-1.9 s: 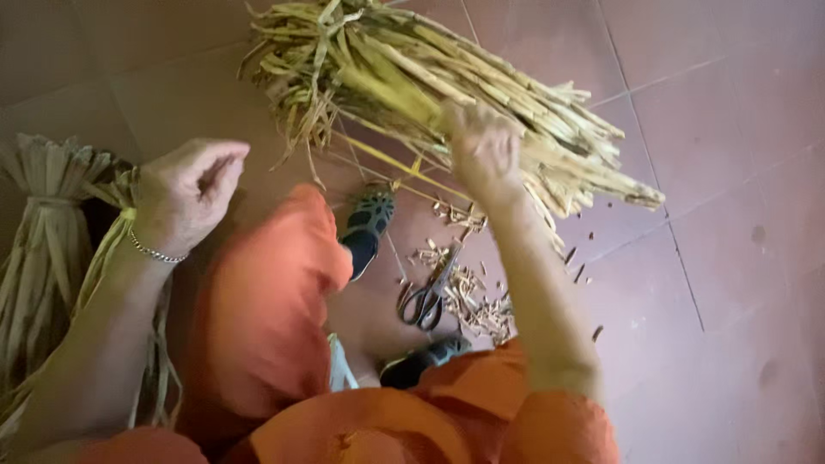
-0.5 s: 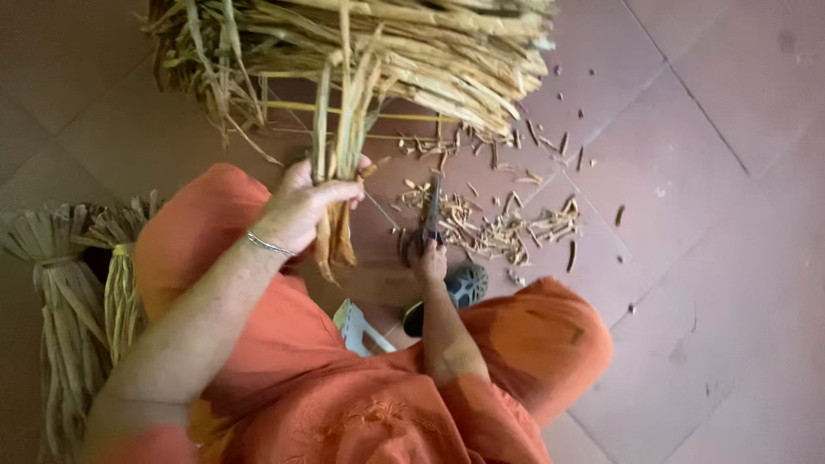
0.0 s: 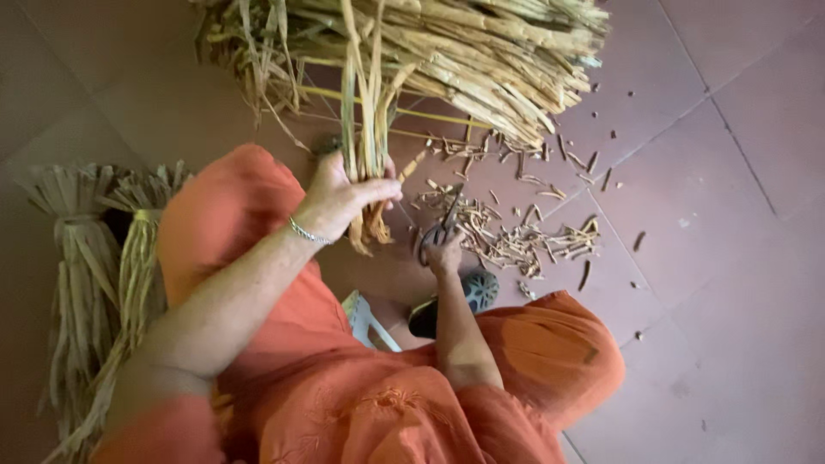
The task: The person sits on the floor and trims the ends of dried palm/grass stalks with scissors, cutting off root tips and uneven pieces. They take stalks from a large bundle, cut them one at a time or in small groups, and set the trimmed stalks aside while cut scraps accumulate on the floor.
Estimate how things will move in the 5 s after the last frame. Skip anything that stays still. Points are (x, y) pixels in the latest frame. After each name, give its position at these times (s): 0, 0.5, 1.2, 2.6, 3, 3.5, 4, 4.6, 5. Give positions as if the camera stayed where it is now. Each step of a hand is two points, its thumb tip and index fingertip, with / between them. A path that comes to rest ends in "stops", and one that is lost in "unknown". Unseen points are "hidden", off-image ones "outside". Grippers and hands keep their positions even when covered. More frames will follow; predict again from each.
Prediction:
large black scissors: (445, 227) (418, 269) (433, 251) (500, 257) (498, 254) (496, 269) (498, 267) (455, 269) (450, 269)
bunch of dried stalks: (366, 135) (346, 150) (344, 159) (327, 187) (331, 202) (340, 203) (342, 215) (356, 235) (362, 237)
left hand: (394, 187)/(391, 178) (373, 188)/(376, 163) (356, 180)/(356, 172) (302, 203)/(323, 204) (304, 216)/(301, 226) (334, 206)/(350, 216) (333, 220)/(344, 227) (349, 256)/(361, 245) (350, 252)/(362, 240)
right hand: (423, 212)/(451, 212) (421, 277)/(403, 242) (438, 270)/(413, 250) (515, 277)/(493, 241) (499, 276)/(488, 250) (489, 301)/(510, 248) (497, 294)/(480, 259) (443, 284)/(456, 264) (447, 277)/(444, 268)

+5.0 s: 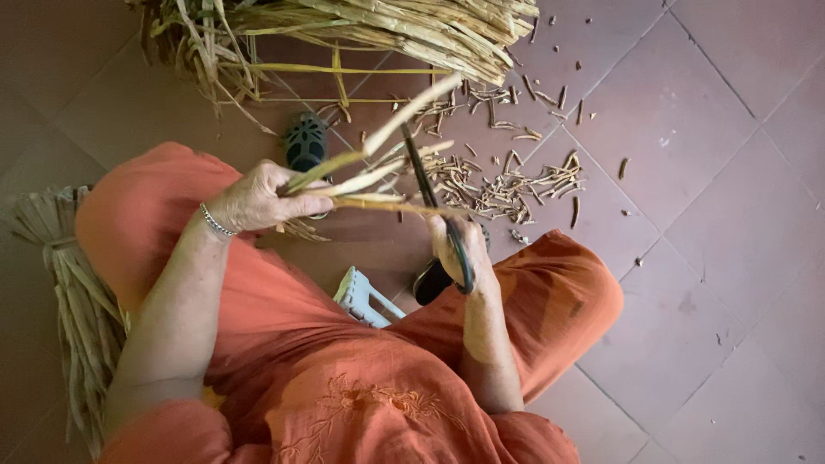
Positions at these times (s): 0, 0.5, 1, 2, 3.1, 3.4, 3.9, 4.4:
large black scissors: (436, 213) (438, 207) (432, 212) (419, 152) (548, 209) (490, 218) (432, 230) (446, 188)
bunch of dried stalks: (335, 189) (328, 181) (342, 188) (363, 106) (458, 190) (366, 143) (252, 73) (292, 124)
left hand: (326, 206)/(337, 194) (326, 192)/(333, 186) (333, 208)/(340, 193) (356, 95)/(380, 89) (391, 155)/(409, 160) (326, 85)/(336, 78) (269, 48)/(274, 49) (322, 130)/(322, 125)
right hand: (432, 217)/(428, 212) (444, 218)/(433, 199) (426, 221)/(434, 202) (370, 204)/(405, 156) (490, 203)/(505, 197) (458, 214)/(460, 207) (431, 217)/(415, 227) (453, 189)/(439, 184)

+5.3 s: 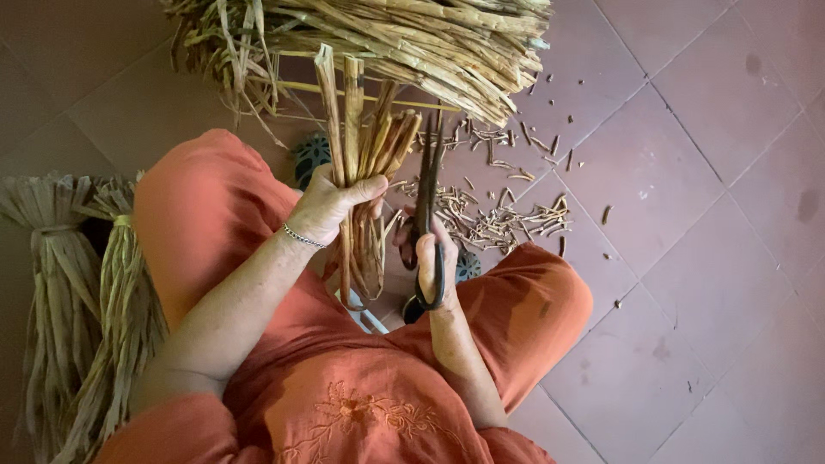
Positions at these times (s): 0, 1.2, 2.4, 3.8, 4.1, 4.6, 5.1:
bunch of dried stalks: (357, 168) (353, 173) (361, 171) (368, 168) (372, 171) (384, 185) (387, 186)
left hand: (382, 183)/(387, 172) (377, 188)/(374, 188) (381, 183)/(377, 180) (382, 180)/(383, 164) (381, 182)/(383, 185) (387, 198)/(375, 207) (388, 200)/(376, 210)
right hand: (428, 233)/(410, 209) (425, 243)/(419, 207) (430, 236)/(417, 210) (419, 238)/(405, 213) (425, 232)/(413, 208) (433, 228)/(430, 203) (438, 225)/(414, 222)

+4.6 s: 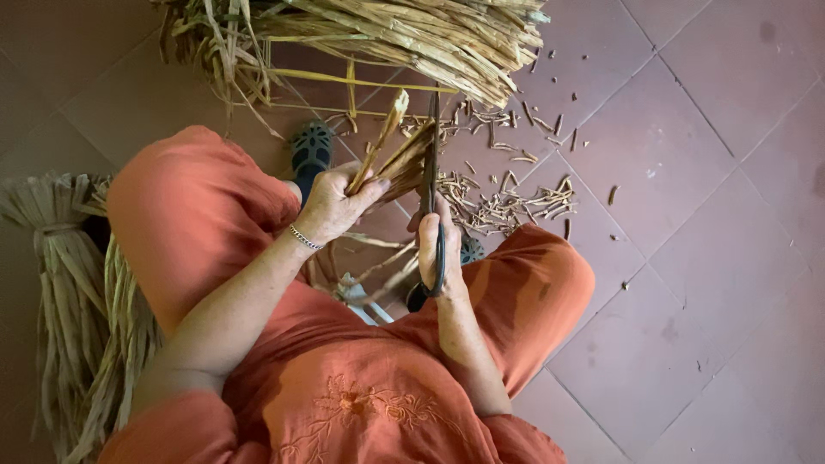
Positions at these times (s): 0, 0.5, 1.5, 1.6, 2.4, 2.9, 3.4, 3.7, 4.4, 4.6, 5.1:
large black scissors: (433, 196) (432, 197) (420, 200) (427, 201) (436, 200) (486, 203) (501, 207) (523, 216) (658, 372) (629, 355) (578, 392)
bunch of dried stalks: (380, 170) (384, 171) (385, 162) (387, 160) (393, 169) (363, 161) (269, 148) (260, 138) (660, 235) (595, 369) (569, 370)
left hand: (384, 184)/(372, 193) (385, 186)/(373, 197) (377, 174)/(376, 168) (375, 173)/(374, 157) (384, 188)/(380, 172) (386, 195)/(366, 156) (263, 77)/(267, 94) (194, 47)/(181, 81) (760, 322)/(783, 321) (610, 373)/(629, 377) (504, 360)/(573, 380)
right hand: (432, 213)/(429, 187) (437, 209)/(413, 208) (418, 223)/(419, 192) (421, 219)/(425, 192) (420, 212)/(452, 187) (501, 211)/(471, 216) (518, 205)/(477, 201) (517, 212)/(494, 211) (676, 400)/(643, 344) (624, 381)/(604, 341) (578, 385)/(565, 357)

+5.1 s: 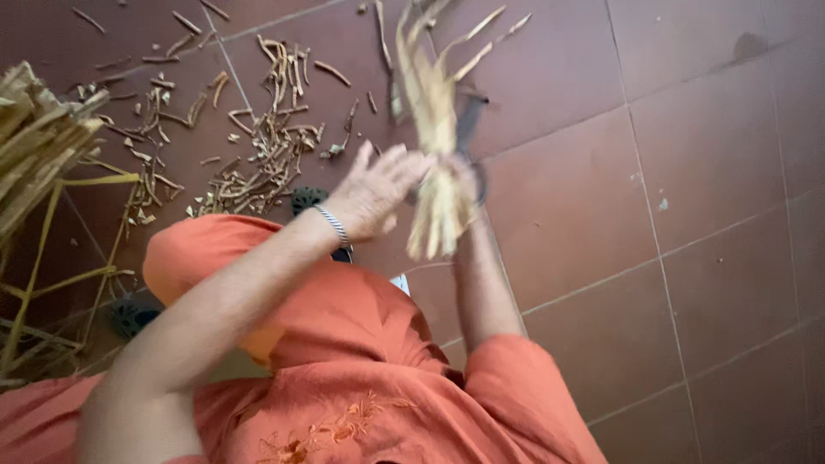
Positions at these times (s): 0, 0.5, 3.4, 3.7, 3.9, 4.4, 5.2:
large black scissors: (464, 142) (658, 168) (142, 121) (110, 130) (103, 158) (79, 179) (131, 209)
bunch of dried stalks: (438, 142) (622, 162) hidden hidden hidden hidden hidden
bunch of dried stalks: hidden hidden hidden hidden outside (111, 215) (139, 228)
left hand: (390, 212)/(429, 155) (225, 165)/(226, 140) unknown
right hand: (455, 140)/(426, 138) (625, 147)/(620, 139) (125, 141)/(125, 130) (99, 160)/(96, 140) (90, 186)/(83, 158) (86, 244)/(77, 207) (146, 269)/(141, 239)

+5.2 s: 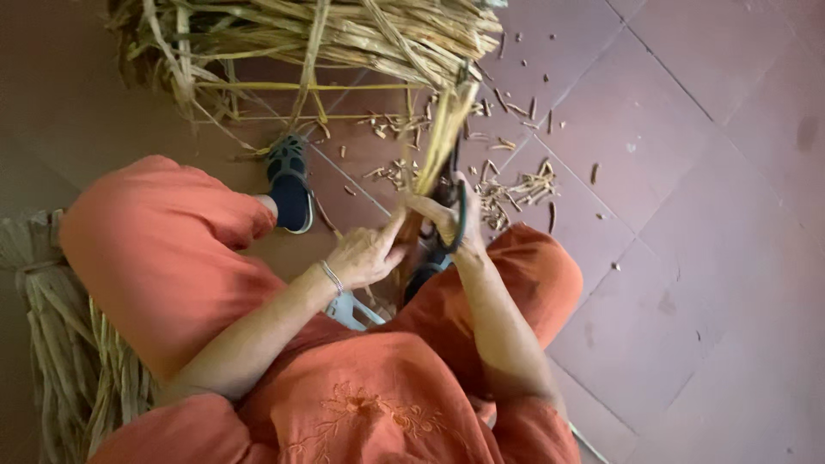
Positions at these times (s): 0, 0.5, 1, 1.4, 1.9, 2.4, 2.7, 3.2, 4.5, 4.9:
large black scissors: (458, 174) (504, 172) (508, 155) (495, 162) (425, 152) (424, 172) (417, 180) (423, 184) stops
bunch of dried stalks: (428, 174) (463, 187) (472, 166) (458, 166) (395, 156) (331, 153) (336, 170) (338, 179) (349, 188) (345, 187)
left hand: (402, 249)/(401, 197) outside outside (422, 152)/(435, 161) (399, 170)/(403, 167) (344, 174)/(344, 170) (351, 183)/(344, 174) (358, 191)/(352, 183) (367, 200)/(371, 187) (369, 201)/(365, 194)
right hand: (410, 199)/(427, 183) (466, 178)/(469, 183) (464, 169)/(470, 164) (446, 172)/(464, 159) (392, 189)/(418, 150) (420, 193)/(410, 171) (423, 203)/(410, 173) (422, 209)/(419, 179) (426, 209)/(416, 183) (437, 204)/(417, 175)

